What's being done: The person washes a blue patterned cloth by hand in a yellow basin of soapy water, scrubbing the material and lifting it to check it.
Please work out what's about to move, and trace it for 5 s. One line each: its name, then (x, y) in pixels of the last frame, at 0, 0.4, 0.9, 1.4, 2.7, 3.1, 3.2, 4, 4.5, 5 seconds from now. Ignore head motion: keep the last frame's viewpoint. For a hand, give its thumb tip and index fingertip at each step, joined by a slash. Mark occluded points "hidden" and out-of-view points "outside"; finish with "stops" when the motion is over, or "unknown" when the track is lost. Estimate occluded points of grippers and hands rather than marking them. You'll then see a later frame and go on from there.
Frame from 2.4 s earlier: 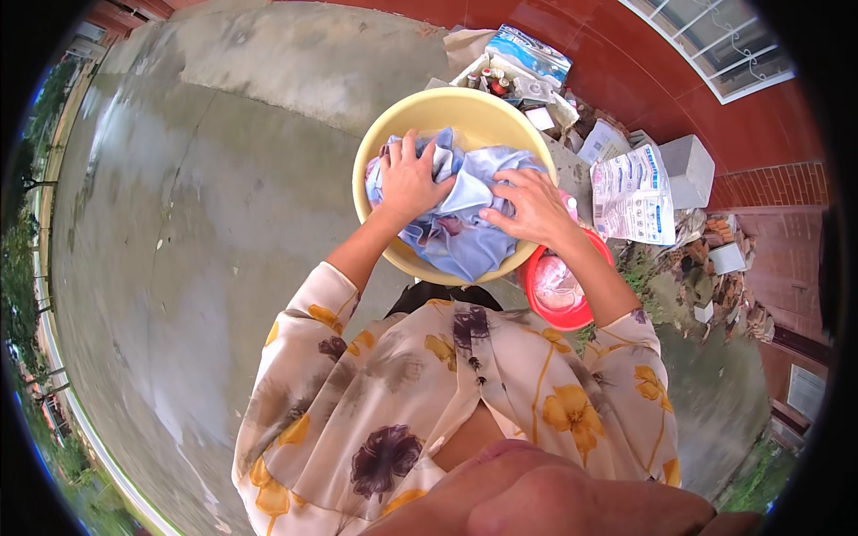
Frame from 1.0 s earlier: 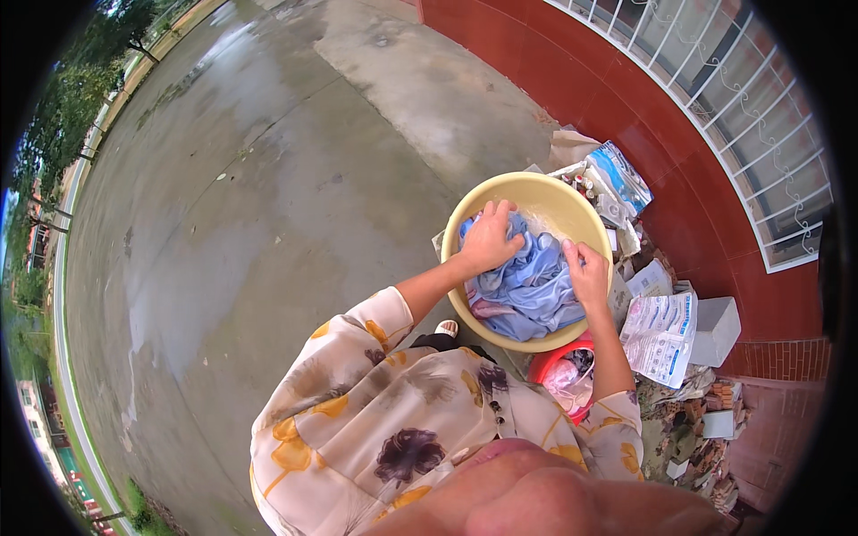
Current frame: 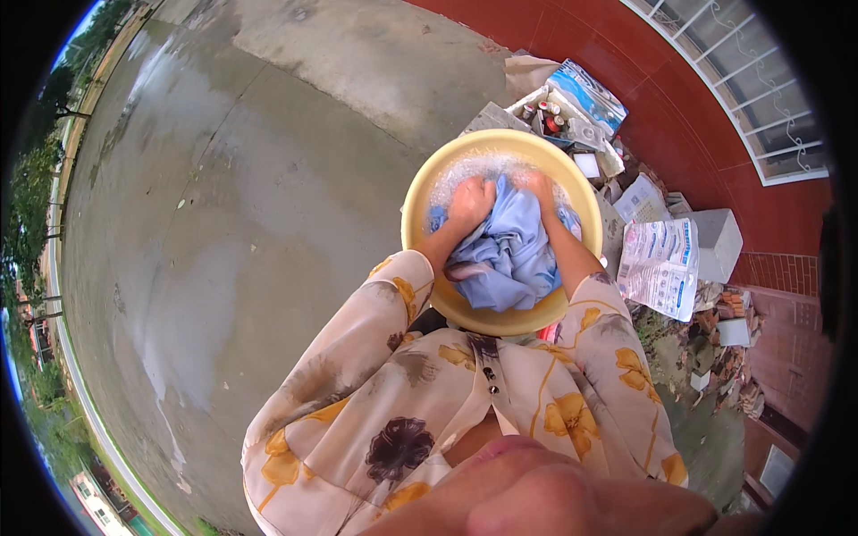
blue patterned cloth: (507, 247) (504, 257) (508, 243) (509, 247) (509, 264) (507, 243) (500, 238) (511, 255) (505, 238) (502, 250)
left hand: (488, 182)/(483, 188) (491, 197)/(477, 176) (480, 260)/(491, 225) (493, 224)/(485, 219) (484, 211)/(480, 204) (459, 166)/(464, 182) (445, 187)/(448, 199) (477, 238)/(480, 215) (482, 197)/(486, 188) (505, 212)/(495, 181)
right hand: (514, 179)/(519, 180) (529, 241)/(542, 243) (502, 217)/(516, 187) (510, 185)/(516, 183) (498, 202)/(511, 198) (520, 170)/(521, 179) (544, 179)/(544, 191) (493, 195)/(511, 173) (515, 173)/(514, 171) (510, 252)/(515, 234)

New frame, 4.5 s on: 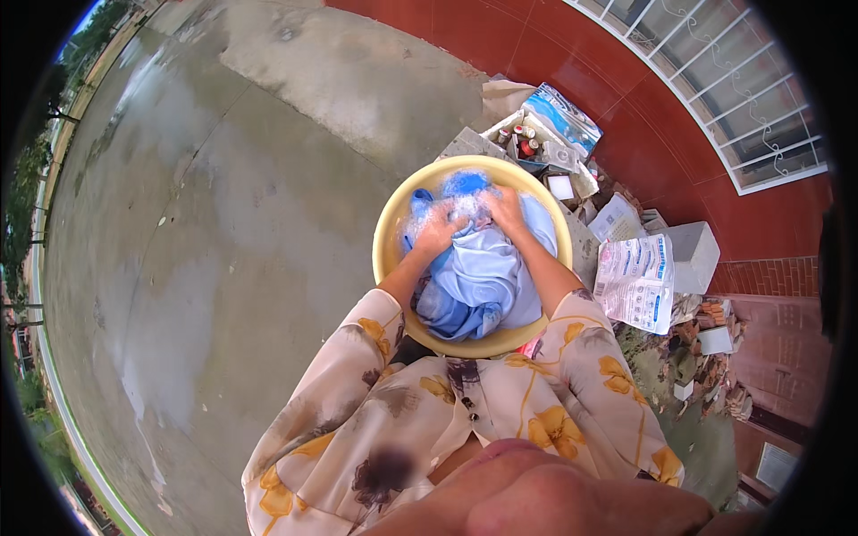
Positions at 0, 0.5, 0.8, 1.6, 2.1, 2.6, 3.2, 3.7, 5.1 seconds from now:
blue patterned cloth: (479, 263) (474, 273) (481, 272) (479, 264) (475, 280) (481, 277) (478, 265) (472, 282) (482, 266)
left hand: (456, 223)/(460, 214) (476, 236)/(467, 207) (451, 264)/(461, 230) (452, 199)/(453, 199) (471, 254)/(456, 233) (457, 251)/(465, 234) (465, 220)/(465, 213) (459, 235)/(445, 203) (436, 214)/(426, 206)
right hand: (488, 198)/(487, 197) (481, 275)/(485, 258) (483, 239)/(501, 199) (497, 189)/(498, 187) (479, 276)/(480, 246) (478, 229)/(493, 215) (494, 205)/(497, 203) (467, 270)/(467, 252) (483, 246)/(490, 231)

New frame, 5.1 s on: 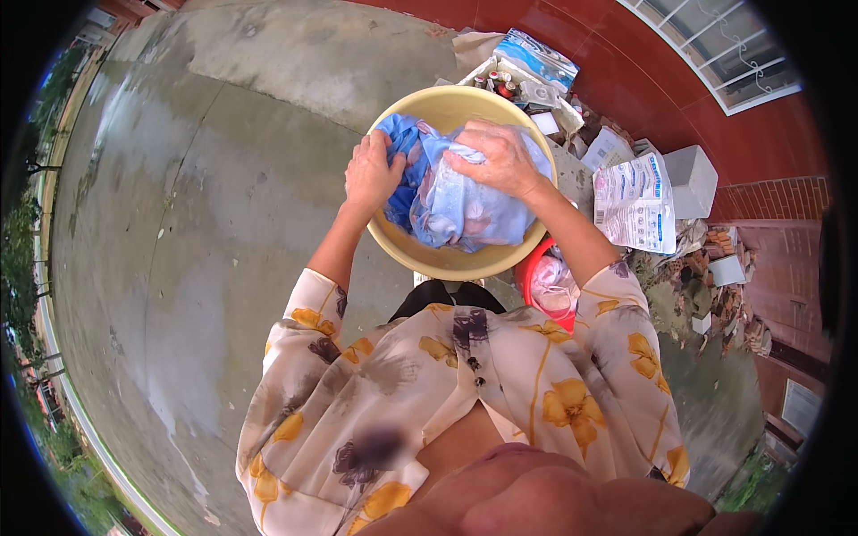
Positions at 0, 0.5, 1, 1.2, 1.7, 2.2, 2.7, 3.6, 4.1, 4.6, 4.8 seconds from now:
blue patterned cloth: (459, 188) (460, 198) (469, 217) (461, 190) (463, 190) (447, 199) (453, 196) (459, 177) (454, 198) (467, 190) (451, 191)
left hand: (404, 149)/(393, 144) (431, 164)/(428, 137) (437, 159)/(433, 162) (418, 135)/(415, 146) (431, 165)/(433, 153) (412, 133)/(425, 134) (429, 133)/(444, 135) (428, 90)/(444, 89) (435, 132)/(452, 138) (422, 124)/(441, 129) (403, 158)/(406, 158)
right hand: (453, 164)/(457, 150) (456, 168)/(477, 130) (466, 158)/(477, 156) (479, 128)/(481, 139) (490, 132)/(488, 113) (430, 141)/(442, 156) (435, 128)/(438, 143) (470, 104)/(460, 101) (441, 141)/(450, 159) (481, 104)/(482, 121) (482, 152)/(483, 141)

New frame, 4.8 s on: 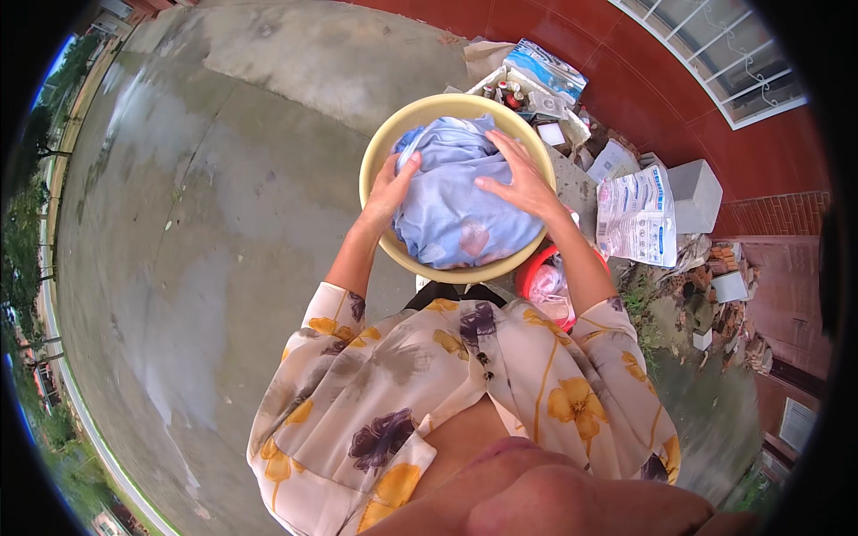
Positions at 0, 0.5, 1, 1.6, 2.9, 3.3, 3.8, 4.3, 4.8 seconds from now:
blue patterned cloth: (459, 194) (467, 188) (476, 191) (460, 181) (465, 186) (475, 184) (462, 189) (460, 189) (466, 206)
left hand: (415, 160)/(418, 159) (436, 117)/(436, 112) (459, 153)/(474, 156) (403, 117)/(429, 121) (441, 182)/(399, 139) (448, 125)/(463, 137) (459, 145)/(473, 157) (466, 156)/(467, 152) (452, 162)/(429, 138)
right hand: (490, 159)/(493, 148) (485, 126)/(485, 134) (469, 138)/(471, 157) (494, 141)/(499, 134) (494, 155)/(495, 141) (510, 113)/(501, 115) (456, 150)/(461, 163) (461, 151)/(470, 164) (451, 149)/(464, 132)

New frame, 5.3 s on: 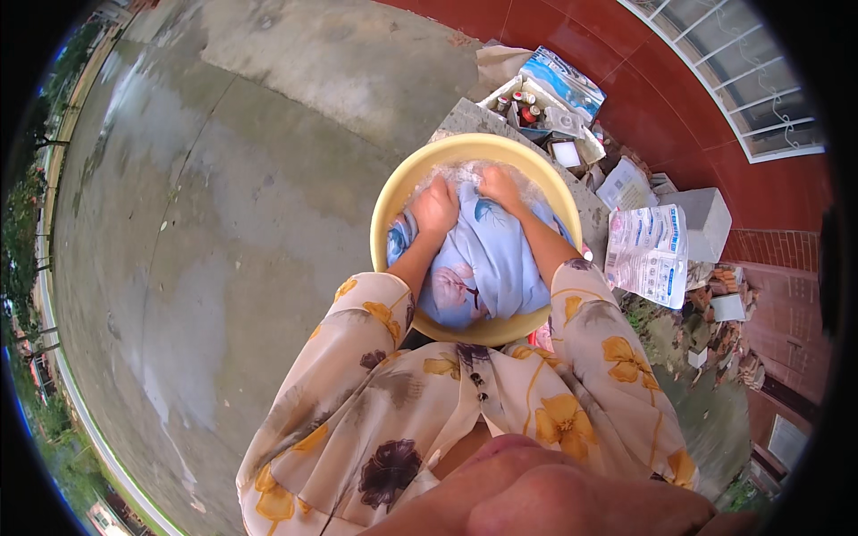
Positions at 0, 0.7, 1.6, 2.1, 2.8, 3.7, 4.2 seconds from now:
blue patterned cloth: (477, 255) (478, 258) (476, 260) (479, 267) (480, 263) (472, 245) (497, 243)
left hand: (448, 184)/(440, 193) (469, 171)/(469, 180) (460, 229)/(444, 193) (453, 201)/(441, 200) (475, 256)/(456, 223) (457, 221)/(454, 216) (446, 212)/(448, 187)
right hand: (466, 176)/(470, 174) (463, 176)/(465, 181) (479, 223)/(489, 180) (472, 196)/(487, 190) (484, 268)/(486, 237) (512, 164)/(503, 164) (601, 176)/(583, 173)

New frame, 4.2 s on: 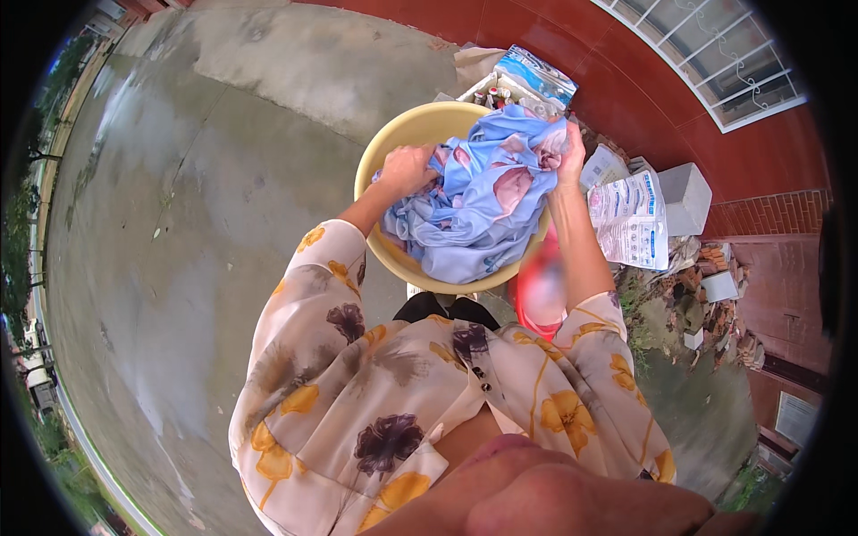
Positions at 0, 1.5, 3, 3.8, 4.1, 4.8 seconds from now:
blue patterned cloth: (477, 194) (455, 206) (459, 208) (457, 224) (451, 202) (455, 212)
left hand: (430, 173)/(431, 152) (448, 193)/(427, 151) (454, 175)/(433, 153) (453, 178)/(448, 179) (426, 150)/(432, 165) (448, 192)/(449, 175)
right hand: (564, 125)/(548, 124) (479, 233)/(471, 205) (448, 212)/(450, 203) (476, 183)/(479, 181) (476, 137)/(472, 141) (466, 182)/(484, 155)

